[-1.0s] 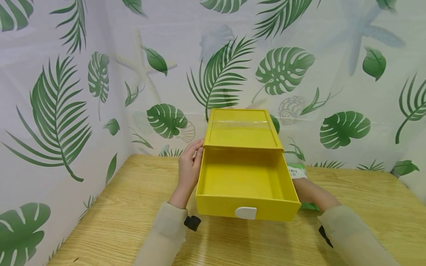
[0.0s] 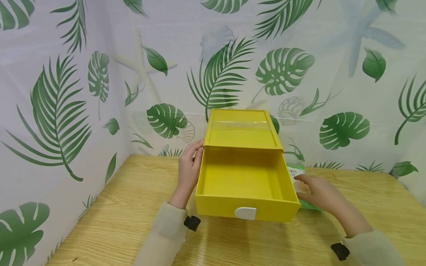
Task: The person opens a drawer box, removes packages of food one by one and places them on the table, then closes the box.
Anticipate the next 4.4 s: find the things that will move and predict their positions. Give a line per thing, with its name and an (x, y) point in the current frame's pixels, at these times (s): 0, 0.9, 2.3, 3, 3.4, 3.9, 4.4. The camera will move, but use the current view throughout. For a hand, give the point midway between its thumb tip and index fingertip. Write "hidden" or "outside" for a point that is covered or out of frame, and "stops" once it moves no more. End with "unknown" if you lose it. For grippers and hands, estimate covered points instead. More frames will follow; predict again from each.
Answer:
right hand: (292, 181) (299, 178) (282, 202) (254, 213) (246, 215) (245, 213) (243, 206)

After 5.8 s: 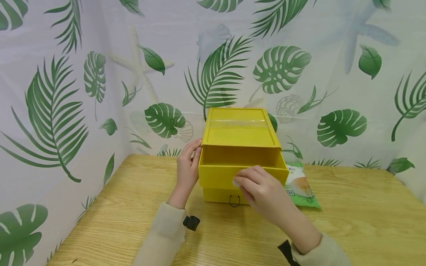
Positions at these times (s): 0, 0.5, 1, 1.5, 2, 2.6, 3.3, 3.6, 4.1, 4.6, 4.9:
yellow top drawer with white tab: (242, 168) (241, 165) (242, 163) (241, 159) stops
yellow middle drawer with white tab: (233, 190) (233, 190) (233, 190) (233, 190) (233, 190) (233, 190) (233, 190) (233, 190) (233, 190) (234, 175) (234, 175)
right hand: (239, 180) (240, 173) (239, 169) (238, 165) (239, 163) (238, 161) (239, 162) (237, 168) (238, 178) stops

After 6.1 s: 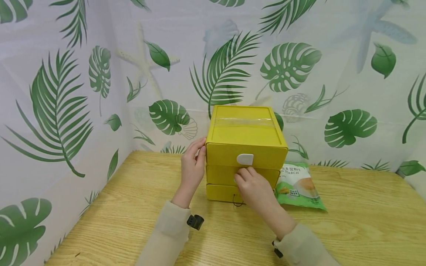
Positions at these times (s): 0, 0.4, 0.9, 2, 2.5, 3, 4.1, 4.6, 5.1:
yellow middle drawer with white tab: (242, 176) (242, 176) (242, 176) (242, 177) (242, 179) (243, 181) (244, 187) (244, 190) (245, 191)
right hand: (241, 176) (241, 176) (241, 177) (241, 178) (241, 180) (241, 182) (243, 193) (244, 198) (245, 200)

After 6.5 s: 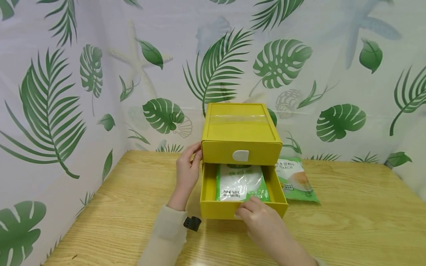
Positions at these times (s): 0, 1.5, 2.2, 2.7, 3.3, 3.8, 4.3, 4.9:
yellow middle drawer with white tab: (242, 195) (244, 202) (243, 204) stops
right hand: (246, 208) (246, 221) (245, 225) (244, 227) (243, 231) (239, 233) (239, 231) (240, 225)

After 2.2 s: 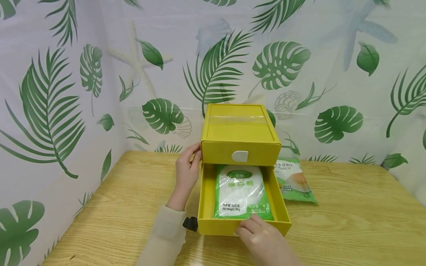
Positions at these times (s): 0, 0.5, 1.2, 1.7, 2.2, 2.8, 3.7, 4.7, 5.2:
right hand: (244, 225) (244, 227) (242, 231) (238, 232) (238, 231) (240, 225) (242, 212) (251, 202) (253, 199)

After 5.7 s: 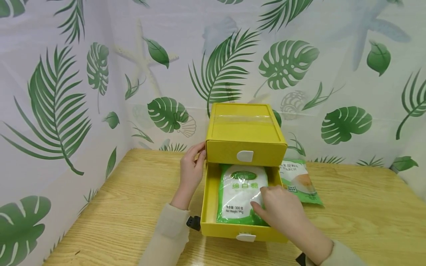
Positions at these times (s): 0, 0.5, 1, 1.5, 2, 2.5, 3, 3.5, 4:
white and green sugar bag: (244, 194) (244, 193) (244, 193) (237, 193) (237, 193) (233, 194) stops
right hand: (261, 198) (262, 196) (261, 196) (256, 196) (259, 196) (255, 197) (252, 196) (249, 193) (248, 188)

